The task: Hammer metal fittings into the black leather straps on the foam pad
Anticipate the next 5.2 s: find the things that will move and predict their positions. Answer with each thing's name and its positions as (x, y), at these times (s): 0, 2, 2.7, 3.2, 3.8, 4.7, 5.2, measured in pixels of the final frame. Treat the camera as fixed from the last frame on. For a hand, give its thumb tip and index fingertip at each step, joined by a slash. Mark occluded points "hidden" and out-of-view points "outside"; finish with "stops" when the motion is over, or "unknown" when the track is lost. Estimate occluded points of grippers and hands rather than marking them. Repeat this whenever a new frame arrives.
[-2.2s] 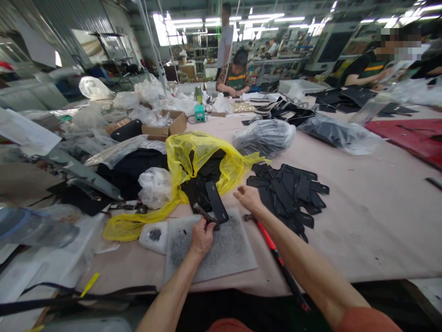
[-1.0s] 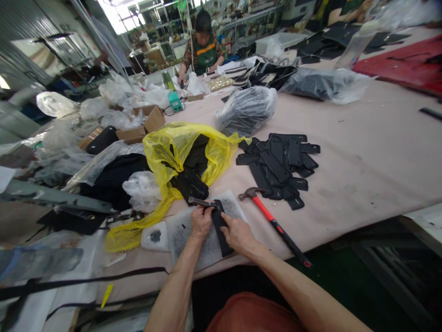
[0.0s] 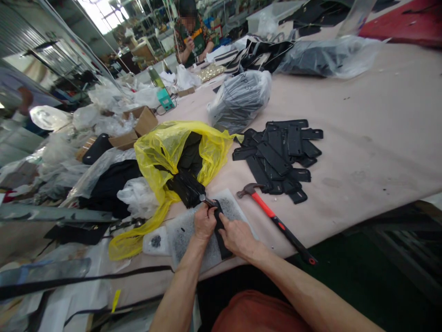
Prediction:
claw hammer with red and black handle: (274, 218) (250, 195) (261, 198) stops
metal punch tool: (207, 201) (213, 200) (207, 200) (193, 205) stops
left hand: (212, 207)/(215, 203) (212, 209)/(215, 206) (211, 207)/(213, 204) (202, 210)/(204, 208) (204, 213)/(206, 210) stops
right hand: (221, 231)/(220, 214) (247, 197)/(253, 202) (220, 245)/(215, 218) (222, 265)/(215, 226) (215, 206)/(216, 202) (220, 215)/(218, 217) (291, 215)/(292, 217)

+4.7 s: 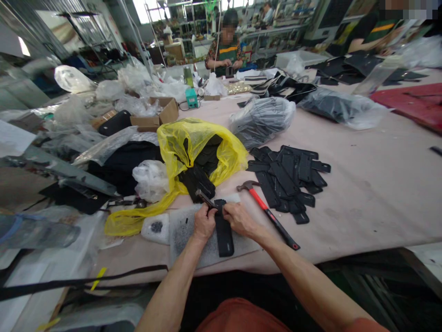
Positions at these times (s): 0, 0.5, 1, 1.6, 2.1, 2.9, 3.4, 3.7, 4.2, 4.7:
metal punch tool: (206, 199) (206, 200) (206, 200) (206, 201) (203, 204) (207, 204) (212, 205) (208, 204) (210, 207) (217, 206)
black leather strap: (224, 229) (223, 227) (223, 227) (223, 227) (217, 198) stops
right hand: (229, 215)/(226, 216) (300, 229)/(298, 232) unknown

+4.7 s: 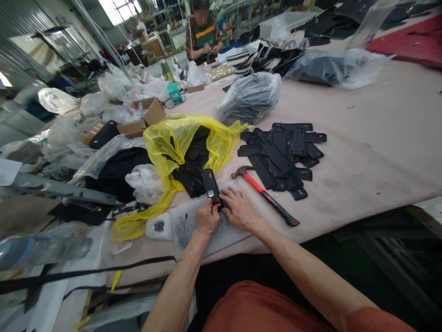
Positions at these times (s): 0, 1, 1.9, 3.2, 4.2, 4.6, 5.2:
claw hammer with red and black handle: (264, 192) (327, 123) (282, 187) (270, 199) stops
metal punch tool: (212, 198) (216, 197) (216, 197) (196, 197) (191, 201) (185, 201) (184, 202)
black leather strap: (211, 188) (210, 191) (210, 191) (213, 191) (290, 143) stops
left hand: (215, 204)/(218, 202) (216, 205)/(218, 201) (216, 205)/(218, 202) (206, 203)/(208, 201) (199, 204)/(201, 205) (194, 205)/(198, 204) (195, 204)/(198, 204)
right hand: (225, 209)/(220, 197) (289, 164)/(286, 170) (280, 197)/(285, 201) (223, 202)/(220, 196) (235, 158)/(233, 156) (187, 191)/(188, 183) (190, 184)/(191, 181)

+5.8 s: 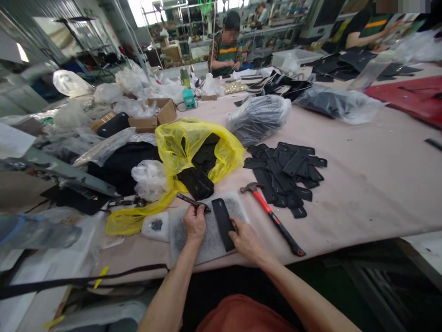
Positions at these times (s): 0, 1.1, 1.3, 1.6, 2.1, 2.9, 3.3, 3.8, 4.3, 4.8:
claw hammer with red and black handle: (270, 213) (270, 213) (270, 213) (270, 213) (270, 213) (270, 213) (270, 213) (281, 178) (296, 171) (262, 204)
metal punch tool: (192, 202) (204, 197) (204, 197) (204, 196) (204, 198) (213, 197) (214, 196) stops
left hand: (201, 206)/(202, 207) (213, 202)/(215, 200) (214, 202)/(215, 199) (214, 201)/(215, 198) (214, 202)/(215, 200) (217, 203)/(220, 201) stops
right hand: (232, 233)/(229, 218) (227, 237)/(227, 219) (227, 237)/(226, 218) (227, 237)/(227, 219) (228, 237)/(227, 218) (227, 236)/(226, 222) (268, 215)/(270, 210) (278, 182)/(274, 190) (274, 184)/(276, 194) (262, 192)/(270, 201)

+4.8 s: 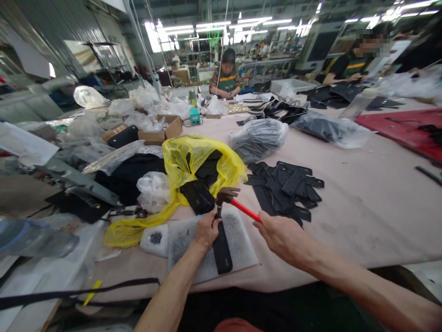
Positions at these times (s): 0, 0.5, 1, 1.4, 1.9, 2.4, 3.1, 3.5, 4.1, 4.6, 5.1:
metal punch tool: (218, 211) (216, 209) (198, 206) (200, 213) (200, 212) (202, 209) (203, 216) (200, 212) (206, 213) (214, 214) (215, 214)
left hand: (218, 219)/(220, 214) (217, 218)/(219, 216) (208, 212)/(209, 211) (208, 220)/(210, 218) (208, 221)/(211, 219) (209, 221)/(210, 222) (212, 226)/(213, 227) (211, 218)/(213, 216) (215, 218)/(217, 215) stops
right hand: (262, 210)/(270, 219) (254, 225)/(254, 217) (218, 260)/(216, 236) (224, 272)/(219, 244) (221, 219)/(219, 217) (222, 219)/(219, 221) (221, 243)/(222, 224) (225, 253)/(222, 232) (225, 252)/(223, 231) (244, 235)/(243, 223) (258, 222)/(260, 223)

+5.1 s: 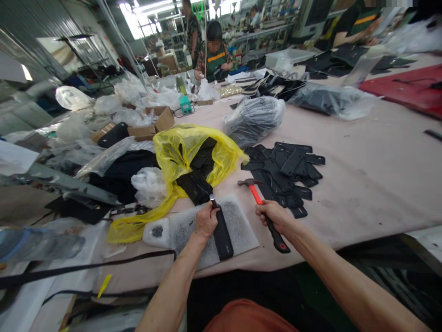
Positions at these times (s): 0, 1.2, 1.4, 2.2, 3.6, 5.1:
metal punch tool: (213, 203) (216, 203) (216, 203) (214, 202) (197, 203) (199, 204)
left hand: (215, 208)/(218, 206) (216, 209)/(218, 205) (216, 209)/(218, 207) (215, 209)/(217, 207) (205, 209)/(207, 208) (207, 210)/(209, 210)
right hand: (257, 206)/(258, 207) (260, 207)/(266, 214) (257, 211)/(265, 218) (262, 211)/(268, 221) (218, 212)/(218, 213) (225, 215)/(221, 217)

